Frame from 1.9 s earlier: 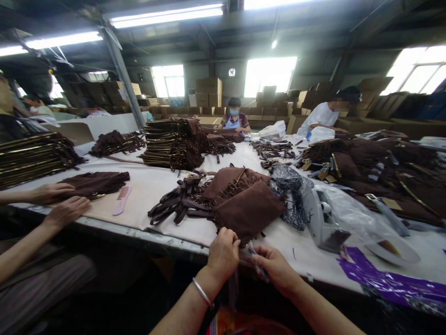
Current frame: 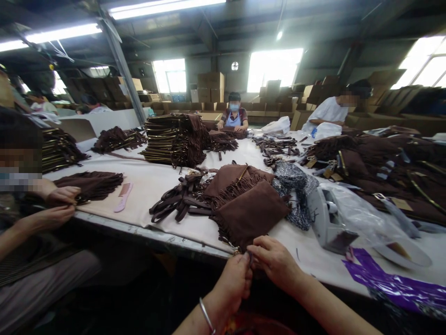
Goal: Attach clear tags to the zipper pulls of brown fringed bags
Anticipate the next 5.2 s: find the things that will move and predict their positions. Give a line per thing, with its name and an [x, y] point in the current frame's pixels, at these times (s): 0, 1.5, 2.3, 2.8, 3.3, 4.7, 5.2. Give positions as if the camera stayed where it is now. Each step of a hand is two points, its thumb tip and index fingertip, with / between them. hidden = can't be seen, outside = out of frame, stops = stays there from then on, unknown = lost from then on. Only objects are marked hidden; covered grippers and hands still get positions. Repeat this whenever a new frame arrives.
left hand: [249, 252]/[252, 265] [250, 260]/[253, 274] [249, 255]/[247, 275] unknown
right hand: [258, 256]/[248, 252] [255, 257]/[254, 264] [376, 222]/[372, 221] [350, 221]/[347, 227] [352, 236]/[354, 247] [249, 260]/[258, 266] [258, 265]/[253, 264]

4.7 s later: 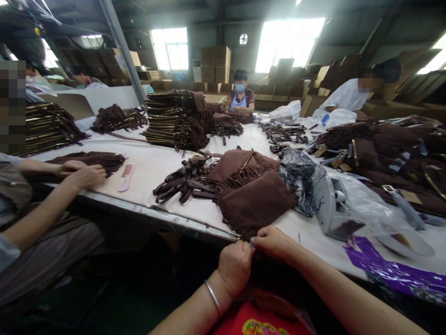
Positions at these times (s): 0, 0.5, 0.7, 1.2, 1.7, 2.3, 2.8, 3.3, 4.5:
clear plastic tag: [251, 245] [255, 244] [257, 245] [257, 244] [256, 244] [260, 245] [261, 243] [259, 245] [254, 241]
left hand: [250, 249]/[249, 255] [253, 247]/[252, 258] [256, 244]/[257, 259] [255, 242]/[258, 255] [255, 253]/[254, 255] [260, 244]/[261, 260] [260, 244]/[259, 257] [260, 245]/[259, 259] [253, 237]/[252, 248]
right hand: [251, 242]/[260, 248] [260, 247]/[255, 246] [260, 246]/[256, 244] [258, 245]/[260, 253] [258, 246]/[260, 256] [261, 241]/[265, 255] [264, 243]/[266, 254] [260, 247]/[263, 257] [261, 244]/[250, 240]

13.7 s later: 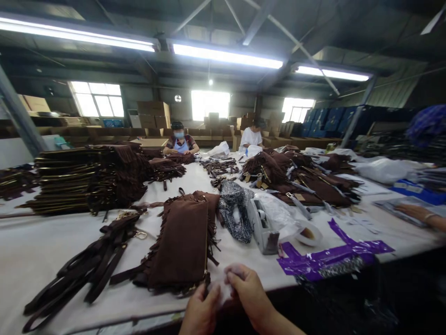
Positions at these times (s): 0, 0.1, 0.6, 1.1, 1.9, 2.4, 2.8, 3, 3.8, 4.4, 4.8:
clear plastic tag: [223, 293] [224, 295] [224, 301] [234, 334] outside outside outside outside [215, 320] outside outside
left hand: [221, 282]/[221, 279] [221, 281]/[221, 280] [225, 288]/[219, 294] unknown
right hand: [227, 274]/[224, 274] [227, 276]/[224, 276] [225, 274]/[225, 283] [226, 307]/[235, 319] outside [221, 333]/outside [221, 333]/outside outside [217, 321]/[223, 330] [208, 311]/[213, 324] [210, 307]/[216, 323]

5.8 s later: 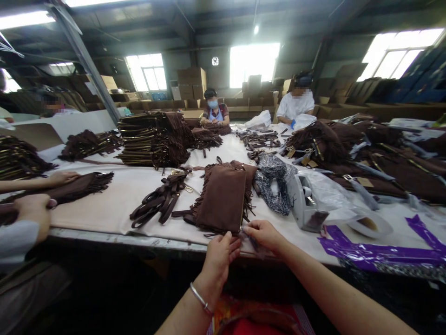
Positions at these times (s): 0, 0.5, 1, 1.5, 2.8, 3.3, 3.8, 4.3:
brown fringed bag: [222, 198] [221, 204] [233, 203] [234, 204] [234, 207] [233, 210] [233, 205] hidden
clear plastic tag: [251, 238] [237, 265] [229, 263] [229, 263] [225, 249] [226, 248] [223, 238] hidden
left hand: [234, 231]/[234, 235] [219, 234]/[218, 229] [217, 227]/[217, 228] [231, 245]/[233, 251] [226, 246]/[230, 257] [227, 246]/[230, 261] [225, 238]/[226, 250] unknown
right hand: [244, 230]/[244, 235] [226, 249]/[228, 256] [221, 243]/[224, 247] [225, 240]/[227, 246] [229, 244]/[227, 250] [276, 222]/[274, 224] [317, 202]/[317, 206] [328, 218]/[328, 226]

